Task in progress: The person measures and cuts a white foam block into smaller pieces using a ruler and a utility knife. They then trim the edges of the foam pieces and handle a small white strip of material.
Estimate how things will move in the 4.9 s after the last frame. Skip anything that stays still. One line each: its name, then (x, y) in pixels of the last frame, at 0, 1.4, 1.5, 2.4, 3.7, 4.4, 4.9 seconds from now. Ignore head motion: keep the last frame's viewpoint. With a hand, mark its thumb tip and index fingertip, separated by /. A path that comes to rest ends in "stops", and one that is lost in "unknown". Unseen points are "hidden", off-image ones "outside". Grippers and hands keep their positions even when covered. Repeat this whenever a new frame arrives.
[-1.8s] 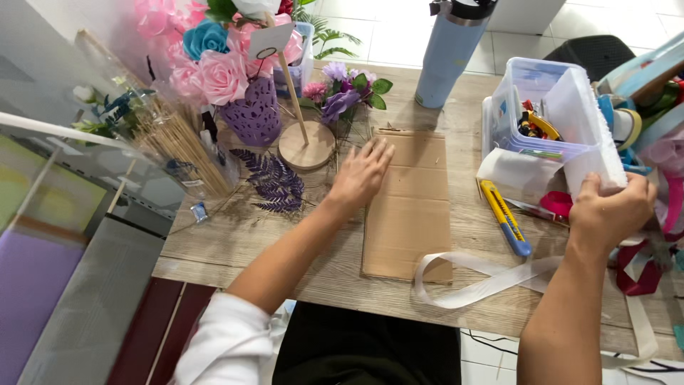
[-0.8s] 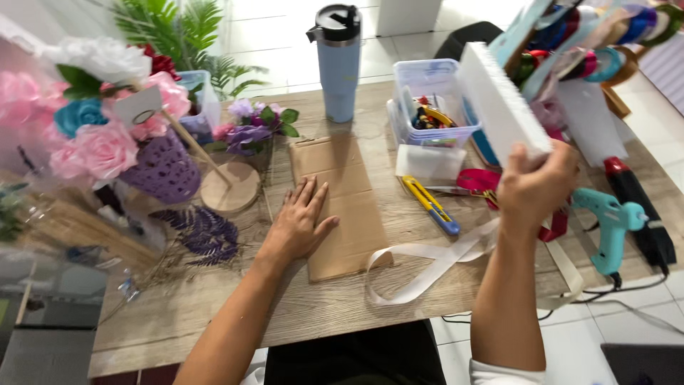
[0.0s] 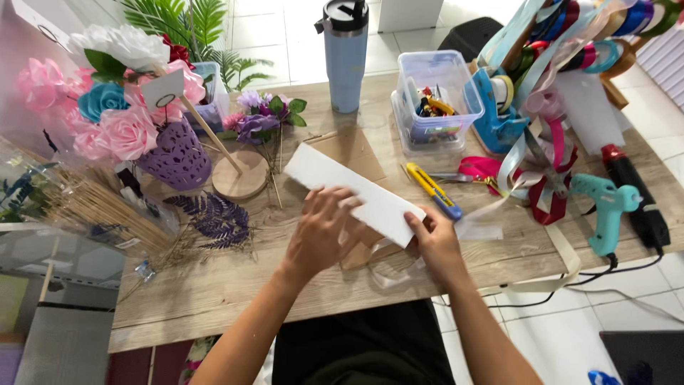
long white foam block: (355, 195) (336, 199) (331, 193) (326, 208) (333, 213) (330, 213) (320, 224)
yellow and blue utility knife: (433, 191) (433, 191) (433, 191) (433, 191) (553, 163) (615, 276) (454, 291)
long steel ruler: hidden hidden hidden hidden hidden (483, 170) (373, 221)
white satin ribbon: (411, 267) (426, 240) (432, 241) (438, 235) stops
small translucent white sheet: (476, 228) (434, 198) (484, 179) hidden hidden hidden hidden
left hand: (368, 228)/(363, 203) (335, 221)/(317, 168) (339, 214)/(317, 169) (343, 223)/(326, 187) (347, 235)/(340, 194) (348, 229)/(345, 193) (349, 223)/(337, 188)
right hand: (402, 215)/(399, 212) (461, 197)/(458, 201) (510, 182)/(508, 185) (453, 187)/(461, 186) (549, 187)/(558, 175) (546, 277)/(552, 254) (416, 300)/(419, 291)

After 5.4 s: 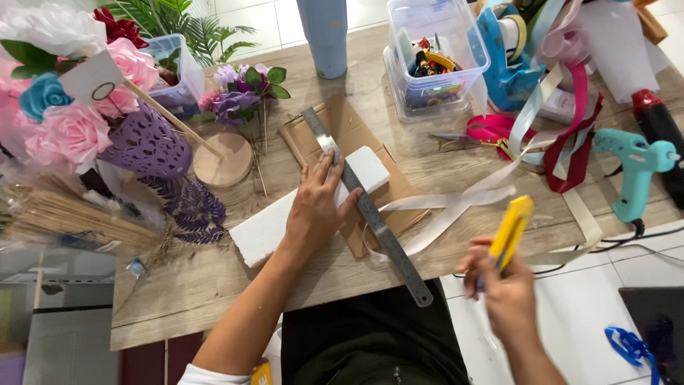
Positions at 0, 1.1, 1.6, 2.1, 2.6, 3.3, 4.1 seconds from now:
yellow and blue utility knife: (504, 242) (458, 151) (445, 163) (384, 185) (369, 196) (356, 186) (365, 199)
right hand: (476, 250)/(474, 245) (475, 161)/(463, 165) (446, 173)/(435, 173) (401, 221)/(381, 180) (390, 226)/(366, 187) (378, 198)/(363, 181) (384, 214)/(369, 199)

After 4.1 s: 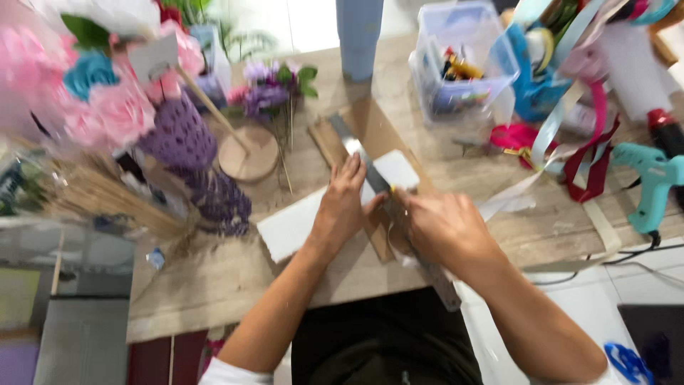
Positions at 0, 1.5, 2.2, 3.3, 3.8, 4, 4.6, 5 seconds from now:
long white foam block: (338, 205) (338, 205) (338, 205) (316, 192) (321, 184) (335, 187) (351, 217) (381, 238)
small white foam piece: hidden hidden hidden hidden hidden hidden (386, 159) (376, 169)
yellow and blue utility knife: (401, 198) (448, 227) (447, 157) (464, 162) stops
long steel ruler: (392, 210) (393, 209) (395, 208) (450, 150) (456, 165) stops
left hand: (387, 197)/(365, 161) (389, 193)/(364, 157) (384, 187)/(362, 152) (360, 203)/(350, 140) (373, 193)/(357, 129) (383, 193)/(363, 123) (367, 155)/(375, 135) (384, 153)/(373, 137)
right hand: (414, 214)/(398, 199) (436, 251)/(410, 211) (449, 188)/(437, 147) (463, 180)/(470, 167) (390, 154)/(387, 144) (389, 163)/(377, 143) (405, 171)/(391, 121) (391, 168)/(388, 142)

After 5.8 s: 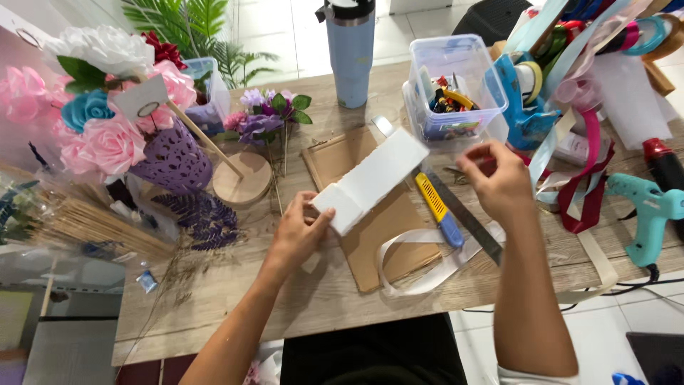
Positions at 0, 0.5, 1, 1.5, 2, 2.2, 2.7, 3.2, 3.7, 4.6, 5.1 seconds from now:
long white foam block: (371, 180) (383, 176) (385, 175) (392, 175) (395, 174) (397, 174) (395, 174) (395, 175) (393, 174) (389, 183) (396, 185)
small white foam piece: (336, 207) (347, 203) (348, 203) (357, 204) (358, 204) (359, 204) (358, 203) (358, 204) (356, 204) (340, 205) (352, 210)
yellow and blue utility knife: (438, 209) (438, 209) (475, 205) (468, 202) (434, 203) (421, 205) (418, 217) (425, 230) (439, 251) (448, 212) (392, 212)
left hand: (336, 210)/(320, 198) (358, 228)/(333, 178) (358, 227)/(333, 180) (368, 226)/(341, 179) (369, 226)/(344, 181) (371, 226)/(344, 181) (371, 226)/(345, 180) (369, 227)/(344, 181) (367, 225)/(343, 182) (347, 232)/(334, 180) (362, 235)/(345, 185)
right hand: (455, 162)/(464, 155) (466, 218)/(477, 206) (473, 229)/(474, 219) (464, 235)/(457, 225) (415, 239)/(411, 214) (406, 235)/(402, 213) (413, 247)/(403, 222) (419, 260)/(410, 235) (431, 278)/(431, 254) (434, 243)/(432, 204) (396, 243)/(377, 211)

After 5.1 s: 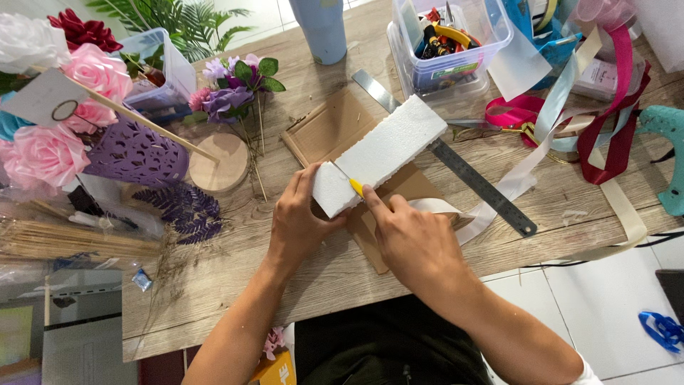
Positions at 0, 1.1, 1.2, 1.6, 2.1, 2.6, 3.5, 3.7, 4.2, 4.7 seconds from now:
long white foam block: (379, 154) (371, 145) (370, 145) (360, 141) (361, 163) (351, 179) (313, 210) (316, 208) (349, 175) (347, 182)
small white foam piece: (332, 189) (302, 183) (302, 183) (302, 179) (300, 179) (289, 166) (300, 153) (300, 153) (381, 145) (383, 146)
yellow and blue utility knife: (364, 195) (510, 159) (511, 156) (510, 158) (510, 166) stops
long steel ruler: (445, 154) (445, 154) (445, 154) (445, 154) (442, 152) (439, 150) (462, 161) (468, 165) (428, 143) (376, 181)
white satin ribbon: (454, 217) (454, 217) (454, 217) (454, 217) (454, 217) (433, 260) (444, 272) (445, 269) (439, 277) (460, 266)
left hand: (348, 215)/(321, 162) (318, 210)/(294, 155) (320, 209)/(294, 156) (317, 205)/(291, 152) (309, 209)/(295, 148) (286, 198)/(290, 156) (297, 172)/(261, 138) (344, 213)/(274, 145) (366, 202)/(344, 133) (366, 188)/(349, 155)
right hand: (383, 221)/(360, 187) (513, 162)/(520, 155) (515, 161)/(521, 152) (514, 164)/(527, 141) (466, 186)/(489, 174) (474, 193)/(485, 179) (490, 196)/(508, 179) (496, 198)/(514, 179) (480, 228)/(476, 197) (422, 243)/(413, 210)

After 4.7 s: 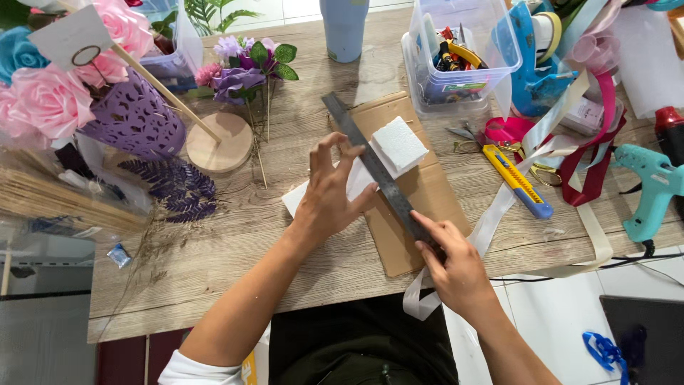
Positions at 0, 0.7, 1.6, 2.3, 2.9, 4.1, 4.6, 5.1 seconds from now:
small white foam piece: (399, 145) (396, 141) (437, 133) stops
yellow and blue utility knife: (517, 181) (517, 181) (509, 169) (488, 192) (439, 172) (402, 173) (403, 181) (413, 194)
long steel ruler: (384, 180) (385, 161) (394, 207) (399, 203) stops
left hand: (375, 184)/(363, 150) (384, 193)/(375, 149) (385, 186)/(374, 154) (392, 187)/(372, 151) stops
right hand: (420, 244)/(414, 212) (394, 173)/(403, 136) (496, 186)/(513, 165) (467, 197)/(468, 181) (428, 184)/(426, 181) (422, 181)/(421, 175) (426, 190)/(428, 190) (436, 202)/(432, 202)

